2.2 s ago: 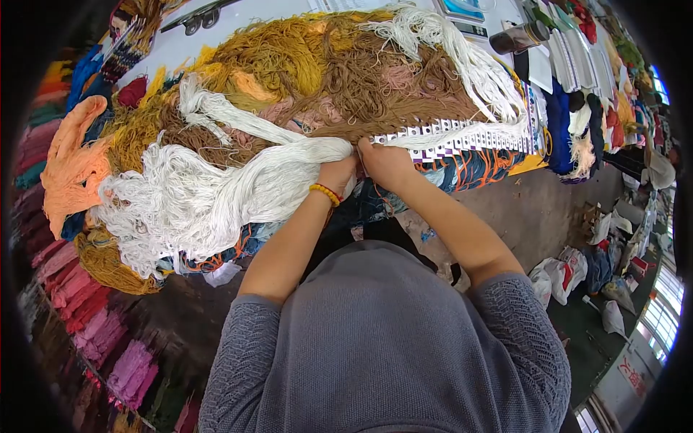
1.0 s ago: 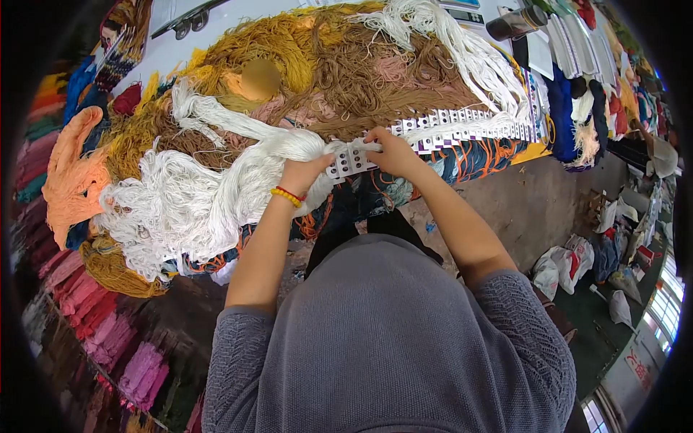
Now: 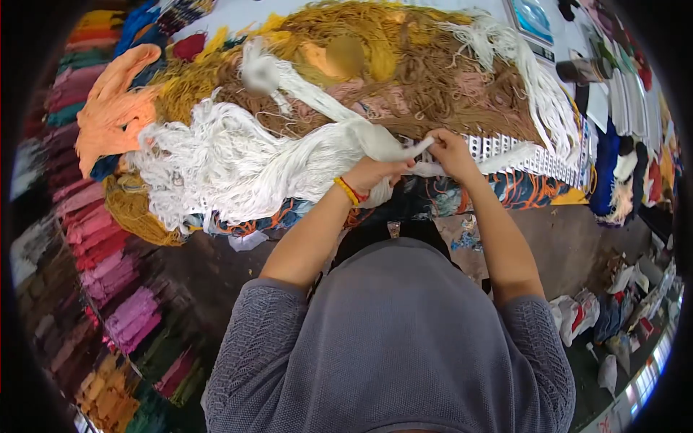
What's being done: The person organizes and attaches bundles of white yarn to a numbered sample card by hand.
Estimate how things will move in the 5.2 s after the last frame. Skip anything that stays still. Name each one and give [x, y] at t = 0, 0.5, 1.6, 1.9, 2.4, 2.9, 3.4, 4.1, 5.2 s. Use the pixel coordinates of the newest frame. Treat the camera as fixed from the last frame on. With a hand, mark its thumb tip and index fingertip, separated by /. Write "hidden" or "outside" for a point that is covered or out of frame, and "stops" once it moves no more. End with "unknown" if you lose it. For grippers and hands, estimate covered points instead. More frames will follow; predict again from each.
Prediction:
large white yarn bundle: [298, 162] [279, 161] [311, 155] [288, 143] [275, 195] [229, 215] [224, 214] [231, 214] [278, 160]
thin white yarn bunch: [428, 152] [365, 139] [411, 147] [373, 129] hidden hidden hidden hidden hidden
thin white yarn bunch: hidden hidden hidden hidden hidden hidden hidden [309, 194] [550, 133]
left hand: [405, 161]/[411, 163] [251, 140]/[265, 140] [389, 141]/[378, 130] [295, 86]/[299, 89] [287, 167]/[332, 160] [232, 200]/[284, 156] [232, 192]/[269, 170] [241, 183]/[278, 166] [369, 131]/[375, 140]
right hand: [429, 147]/[425, 141] [426, 146]/[428, 140] [427, 155]/[431, 142] [423, 158]/[429, 144] [379, 181]/[381, 172] [311, 195]/[319, 186] [294, 200]/[297, 193] [323, 187]/[329, 184] [500, 133]/[496, 133]

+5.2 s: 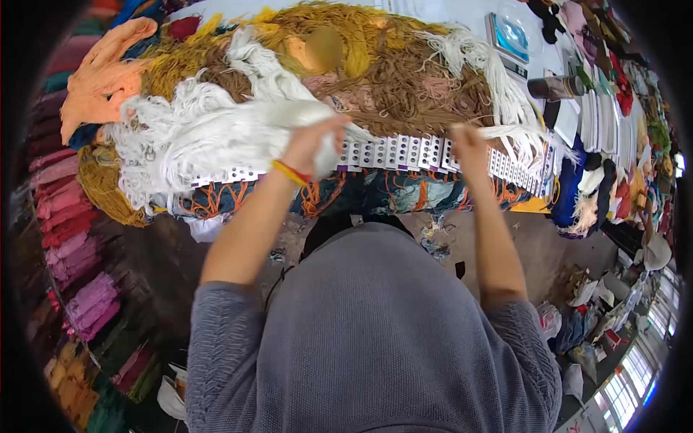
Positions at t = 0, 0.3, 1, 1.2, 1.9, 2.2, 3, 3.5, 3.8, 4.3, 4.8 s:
large white yarn bundle: [249, 135] [279, 151] [285, 152] [289, 150] [287, 151] [296, 148] [296, 144] [258, 142] [293, 144] [288, 140] [248, 100]
thin white yarn bunch: [509, 133] [473, 140] [469, 139] [472, 140] [460, 147] [465, 145] [395, 143] [345, 129] [401, 136] [393, 140] [346, 100]
left hand: [335, 116]/[340, 126] [392, 145]/[387, 158] [390, 144]/[392, 146] [394, 142]/[392, 143] [380, 145]/[373, 139] [396, 136]/[400, 145] [385, 156]/[390, 154] [248, 109]/[253, 107] [391, 129]/[374, 138] [384, 135]/[369, 125] [250, 36]/[256, 44]
right hand: [460, 131]/[457, 131] [403, 145]/[406, 141] [401, 147]/[405, 146] [401, 145]/[404, 140] [403, 154]/[411, 144] [408, 150]/[412, 148] [405, 139]/[402, 133] [402, 146]/[403, 137] [406, 141]/[407, 134] [404, 148]/[410, 141] [397, 149]/[405, 143]

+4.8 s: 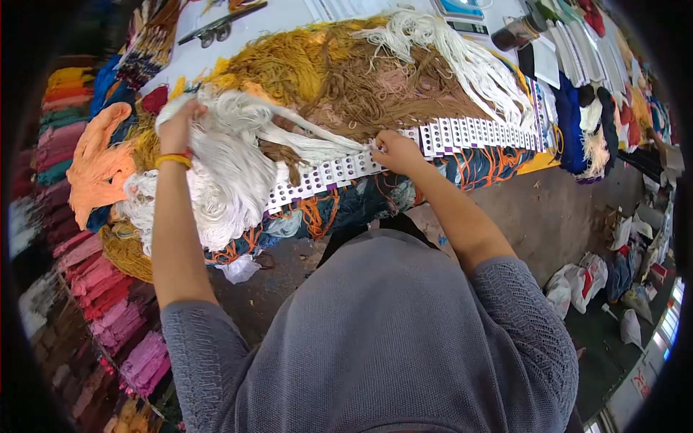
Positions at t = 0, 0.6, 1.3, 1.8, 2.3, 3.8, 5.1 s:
large white yarn bundle: [222, 157] [222, 198] [220, 222] [228, 210] [197, 194] [284, 185] [285, 178]
thin white yarn bunch: [309, 126] [282, 105] stops
thin white yarn bunch: hidden hidden hidden [285, 181] [422, 125] [460, 130] [450, 135]
left hand: [201, 103]/[210, 106] [260, 174]/[282, 154] [237, 204]/[277, 159] [248, 189]/[280, 162] [120, 185]/[124, 189] [381, 145]/[384, 148] [367, 136]/[377, 136]
right hand: [375, 153]/[381, 145] [301, 181]/[302, 176] [282, 196]/[286, 182] [293, 188]/[296, 184] [558, 116]/[555, 120] [386, 141]/[392, 138] [394, 145]/[400, 142]

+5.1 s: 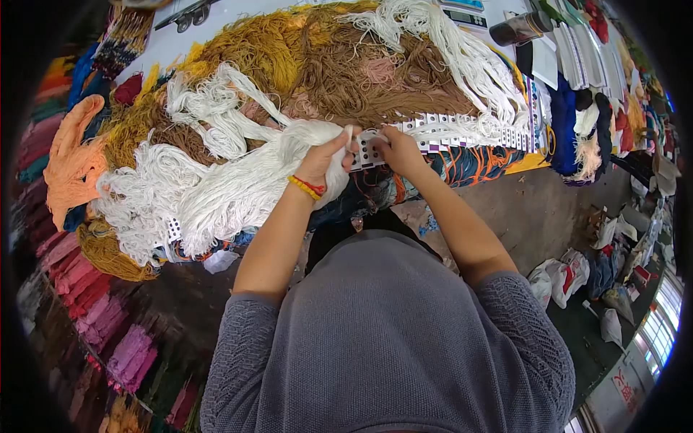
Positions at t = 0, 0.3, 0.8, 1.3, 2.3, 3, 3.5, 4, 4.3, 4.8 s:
large white yarn bundle: [254, 179] [257, 177] [247, 183] [218, 191] [248, 160] [306, 175] [305, 217] [217, 229] [236, 185] [154, 183]
thin white yarn bunch: [439, 134] [433, 137] [360, 137] [286, 142] [328, 140] hidden hidden hidden hidden hidden
thin white yarn bunch: hidden hidden hidden hidden hidden hidden hidden [307, 155] [359, 126] [556, 113]
left hand: [345, 133]/[358, 132] [361, 141]/[357, 126] [349, 158]/[355, 154] [181, 161]/[189, 157] [287, 141]/[276, 134] [348, 116]/[366, 128] [330, 203]/[361, 188] [223, 205]/[251, 225] [199, 127]/[209, 142] [115, 120]/[119, 121]
right hand: [375, 142]/[382, 137] [365, 158]/[367, 154] [372, 133]/[370, 127] [372, 135]/[371, 128] [368, 143]/[374, 131] [388, 137]/[386, 132] [378, 151]/[364, 152] [320, 165]/[323, 155] [425, 87]/[421, 93] [600, 123]/[592, 120]

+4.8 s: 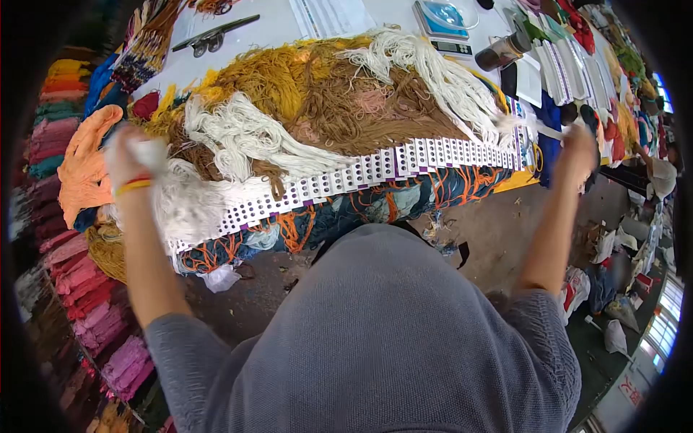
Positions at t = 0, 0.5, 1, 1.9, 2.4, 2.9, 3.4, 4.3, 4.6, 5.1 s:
large white yarn bundle: [173, 189] [269, 167] [270, 164] [266, 163] [270, 162] [275, 158] [270, 161] [257, 165] [207, 177] [279, 180]
thin white yarn bunch: [531, 127] [448, 143] [447, 143] [441, 152] [441, 151] [438, 154] [338, 155] [339, 161] [284, 152] hidden
left hand: [143, 129]/[146, 130] [363, 168]/[361, 176] [360, 160]/[361, 171] [329, 164]/[328, 158] [349, 154]/[360, 161] [361, 162]/[365, 159] [278, 155]/[286, 163] [234, 167]/[235, 174] [148, 144]/[156, 150] [319, 152]/[350, 141]
right hand: [573, 129]/[565, 128] [375, 161]/[376, 155] [375, 163]/[377, 161] [378, 170]/[382, 157] [380, 164]/[385, 162] [371, 163]/[368, 158] [376, 157]/[377, 154] [380, 161]/[384, 153] [372, 165]/[380, 155] [361, 168]/[360, 164]

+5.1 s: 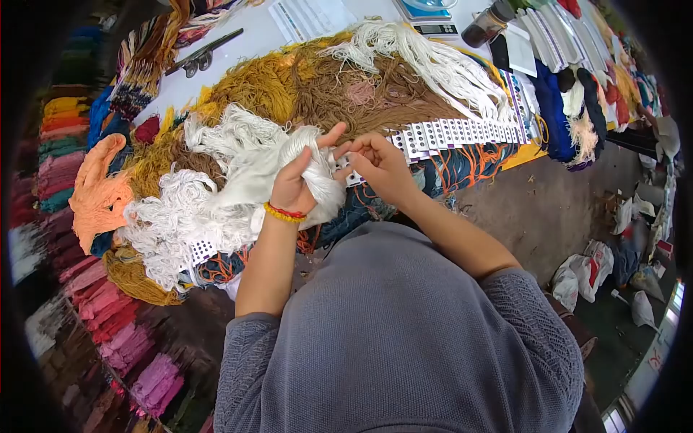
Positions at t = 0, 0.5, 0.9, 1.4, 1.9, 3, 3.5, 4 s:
large white yarn bundle: [271, 179] [267, 192] [264, 189] [222, 192] [206, 186] [283, 178] [283, 173] [274, 172]
thin white yarn bunch: hidden hidden [333, 170] [377, 117] [492, 86] [440, 124] [446, 124] [441, 122]
left hand: [305, 146]/[336, 131] [300, 176]/[329, 148] [287, 167]/[316, 146] [149, 193]/[158, 189] [236, 159]/[236, 150] [373, 153]/[373, 156] [378, 153]/[374, 157] [343, 161]/[341, 169]
right hand: [352, 156]/[351, 153] [330, 189]/[328, 183] [341, 179]/[345, 169] [465, 82]/[459, 86] [479, 91]/[476, 97] [384, 152]/[387, 147] [380, 146]/[385, 143] [387, 155]/[390, 142]

